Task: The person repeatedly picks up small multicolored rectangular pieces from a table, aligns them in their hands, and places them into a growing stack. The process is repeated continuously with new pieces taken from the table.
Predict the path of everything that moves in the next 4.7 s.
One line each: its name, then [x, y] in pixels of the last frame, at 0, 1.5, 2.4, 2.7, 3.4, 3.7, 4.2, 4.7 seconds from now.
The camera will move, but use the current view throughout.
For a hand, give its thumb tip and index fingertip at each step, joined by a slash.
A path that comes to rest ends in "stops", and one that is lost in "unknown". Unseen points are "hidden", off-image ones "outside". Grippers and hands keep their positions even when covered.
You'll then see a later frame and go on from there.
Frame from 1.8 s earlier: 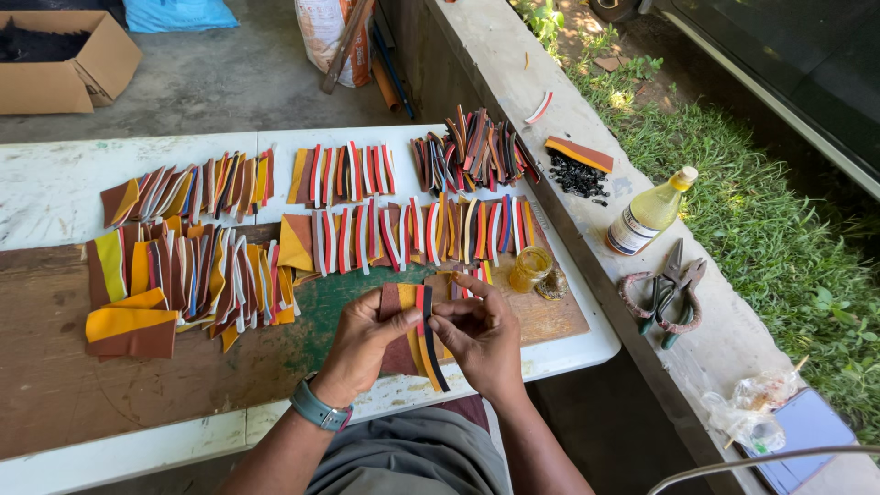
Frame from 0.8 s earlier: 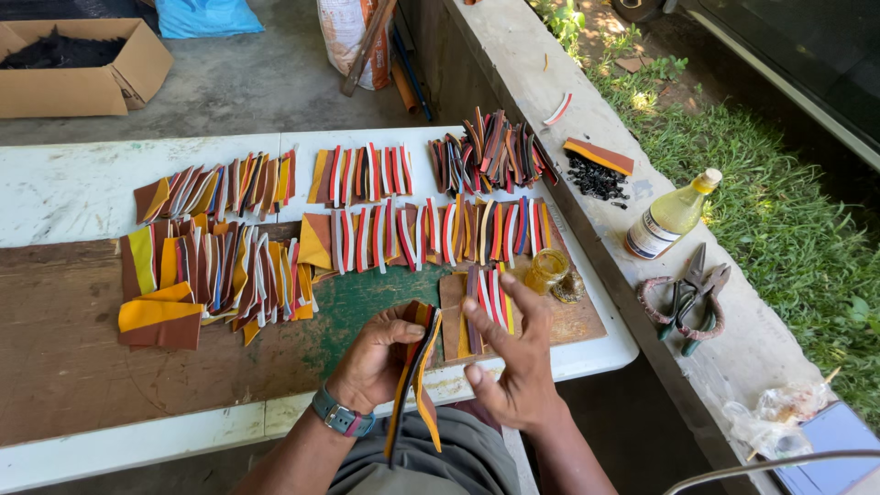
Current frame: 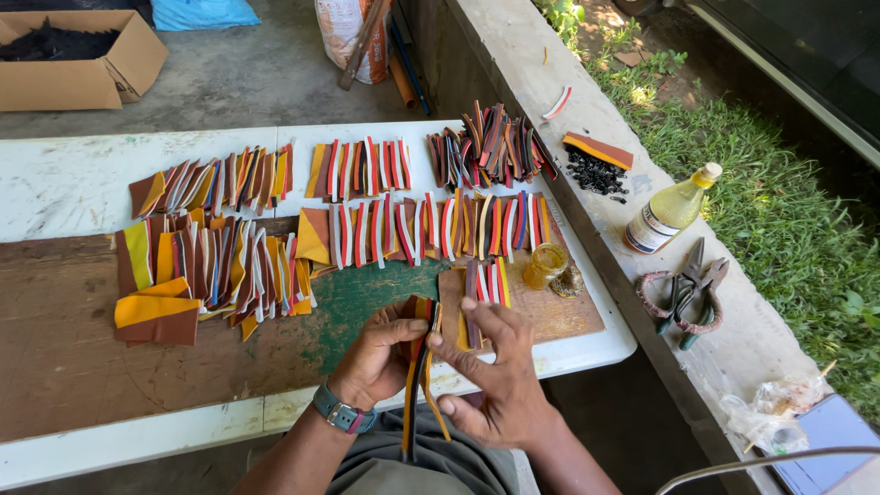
brown and yellow leather piece with black and red stripes: [418, 357] [418, 341] [425, 321] [424, 314] [424, 346] [427, 348] [421, 342] [414, 336]
left hand: [418, 325]/[429, 313] [415, 311]/[422, 302] [417, 301]/[421, 286] [429, 317]/[430, 294] [425, 341]/[443, 313] [430, 339]/[441, 315] [421, 334]/[433, 321] [413, 330]/[428, 313]
right hand: [440, 400]/[434, 337] [556, 321]/[552, 286] [439, 361]/[471, 296] [445, 353]/[482, 295] [460, 379]/[458, 317] [457, 387]/[457, 325] [458, 379]/[463, 336] [549, 300]/[540, 265]

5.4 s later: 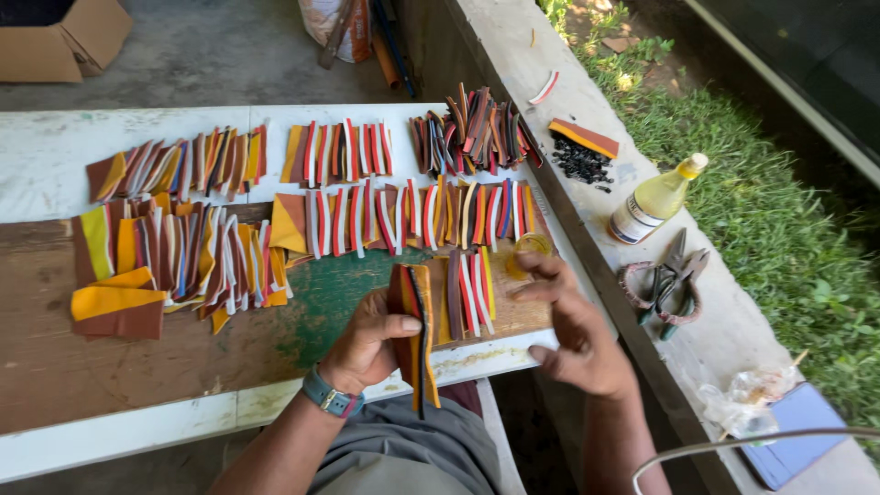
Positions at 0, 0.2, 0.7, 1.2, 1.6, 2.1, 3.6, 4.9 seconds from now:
brown and yellow leather piece with black and red stripes: [414, 330] [419, 336] [405, 331] [395, 303] [400, 317] [398, 318] [381, 295] [373, 291]
left hand: [412, 324]/[430, 302] [419, 329]/[435, 309] [404, 325]/[418, 298] [413, 324]/[418, 296] [412, 337]/[422, 317] [407, 341]/[415, 320] [404, 338]/[410, 308] [389, 332]/[397, 315]
right hand: [535, 359]/[517, 303] [469, 391]/[446, 329] [462, 405]/[443, 365] [426, 346]/[455, 289] [440, 387]/[437, 334] [435, 390]/[437, 329] [432, 395]/[437, 325] [544, 272]/[550, 250]

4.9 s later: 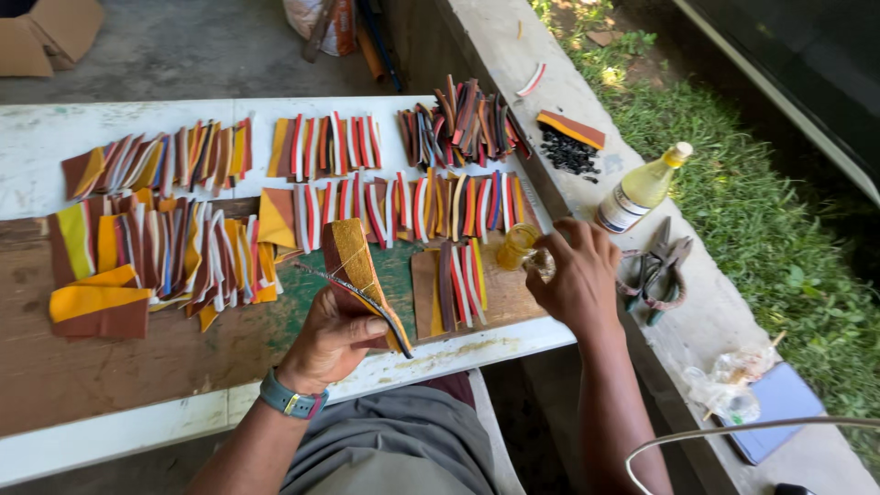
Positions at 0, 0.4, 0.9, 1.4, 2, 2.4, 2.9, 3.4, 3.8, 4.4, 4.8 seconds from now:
brown and yellow leather piece with black and red stripes: [362, 286] [386, 288] [394, 293] [394, 290] [413, 294] [400, 288] [388, 300] [381, 299] [384, 300] [376, 295] [361, 291]
left hand: [379, 327]/[386, 310] [391, 326]/[402, 305] [396, 326]/[410, 298] [396, 327]/[409, 299] [417, 330]/[428, 303] [408, 327]/[416, 299] [405, 338]/[416, 312] [396, 341]/[412, 323] [400, 344]/[415, 317] [404, 335]/[411, 312] [387, 330]/[394, 308]
right hand: [531, 266]/[537, 244] [524, 266]/[524, 248] [525, 263]/[515, 238] [530, 280]/[521, 251] [467, 391]/[448, 328] [454, 401]/[445, 354] [436, 400]/[434, 345] [429, 403]/[433, 346] [440, 407]/[440, 341] [442, 407]/[436, 353] [450, 420]/[443, 371]

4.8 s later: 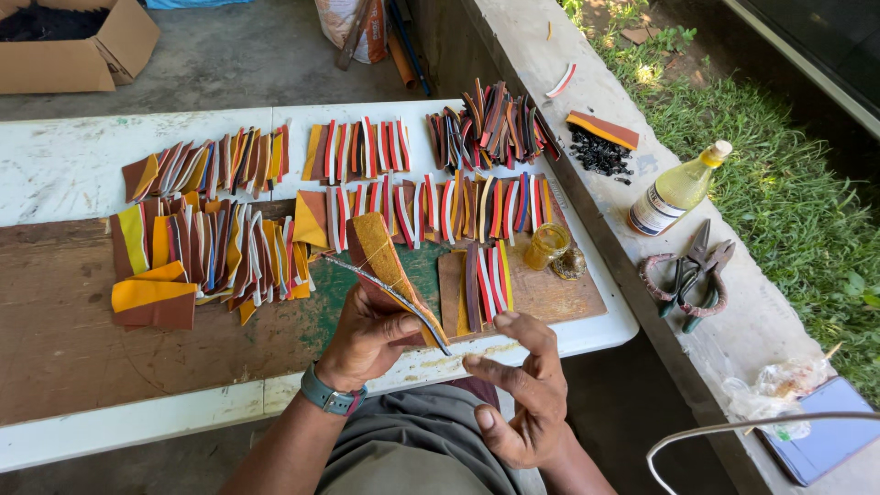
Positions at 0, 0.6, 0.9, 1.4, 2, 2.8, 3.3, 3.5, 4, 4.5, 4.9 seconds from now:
brown and yellow leather piece with black and red stripes: [392, 282] [397, 281] [412, 296] [415, 312] [432, 300] [446, 297] stops
brown and yellow leather piece with white and red stripes: [154, 300] [154, 300] [154, 300] [154, 300] [154, 300] [154, 300] [155, 283] [159, 285] [176, 281] [168, 290] [334, 327]
left hand: [414, 325]/[421, 304] [418, 317]/[421, 293] [438, 324]/[437, 307] [421, 306]/[420, 283] [448, 290]/[425, 263] [218, 330]/[207, 322] [158, 304]/[156, 287] [173, 309]/[156, 287] [188, 303]/[189, 278] [156, 279]/[156, 265] [341, 309]/[347, 295]
right hand: [474, 412]/[468, 365] [466, 385]/[477, 332] [446, 336]/[483, 286] [506, 337]/[550, 282] [570, 316]/[602, 283] [412, 358]/[429, 309] [358, 366]/[371, 313] [358, 367]/[371, 315] [360, 368]/[372, 318] [348, 370]/[368, 311] [359, 377]/[402, 298]

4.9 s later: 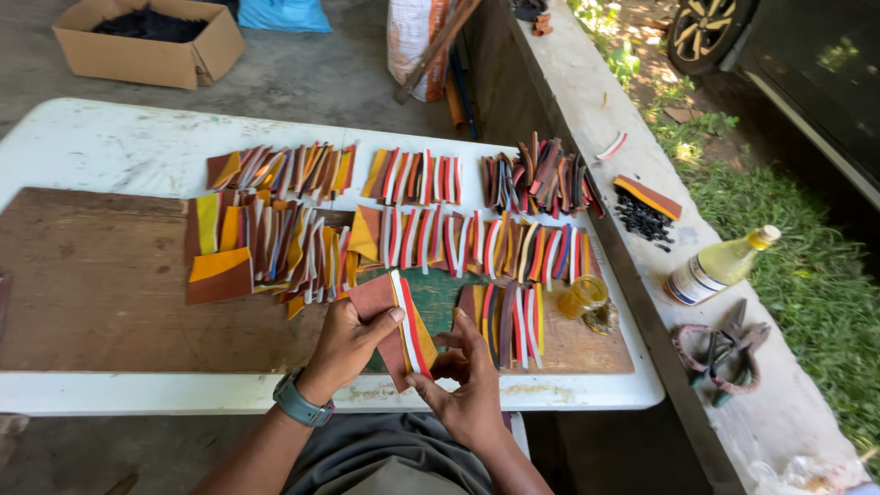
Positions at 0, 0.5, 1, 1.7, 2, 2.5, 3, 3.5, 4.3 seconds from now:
brown and yellow leather piece with white and red stripes: [396, 327] [426, 328] [432, 323] [457, 319] [472, 328] [478, 328] [504, 329] [507, 337] [488, 368]
left hand: [403, 311]/[408, 299] [437, 322]/[438, 315] [440, 312]/[443, 303] [461, 312]/[464, 297] [478, 319]/[484, 305] [482, 315]/[487, 300] [507, 315]/[508, 297] [514, 319]/[514, 310] [491, 331]/[507, 324]
right hand: [410, 378]/[460, 309] [447, 370]/[484, 316] [459, 372]/[491, 320] [604, 314]/[624, 278] [592, 323]/[594, 290] [622, 332]/[620, 298] [521, 335]/[560, 286] [525, 329]/[561, 288] [535, 372]/[523, 326]

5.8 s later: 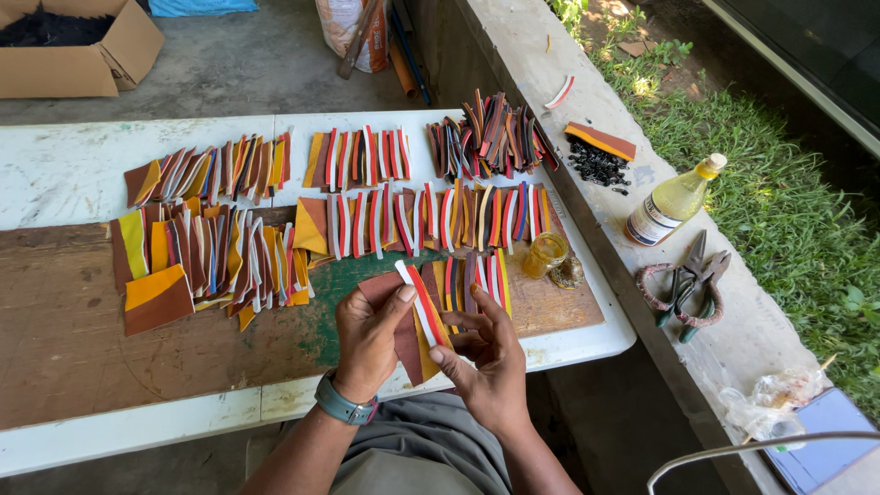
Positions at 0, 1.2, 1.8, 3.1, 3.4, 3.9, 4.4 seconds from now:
brown and yellow leather piece with white and red stripes: [411, 320] [411, 322] [410, 342] [405, 305] [403, 304] [412, 301] [422, 311]
left hand: [407, 292]/[411, 280] [418, 320]/[427, 303] [414, 342]/[430, 327] [413, 320]/[415, 300] [408, 317]/[411, 298] [412, 314]/[426, 292] [426, 328]/[439, 303]
right hand: [436, 349]/[475, 293] [441, 362]/[471, 299] [436, 378]/[440, 322] [497, 301]/[516, 263] [551, 290]/[548, 252] [570, 291]/[566, 257] [468, 381]/[458, 315]

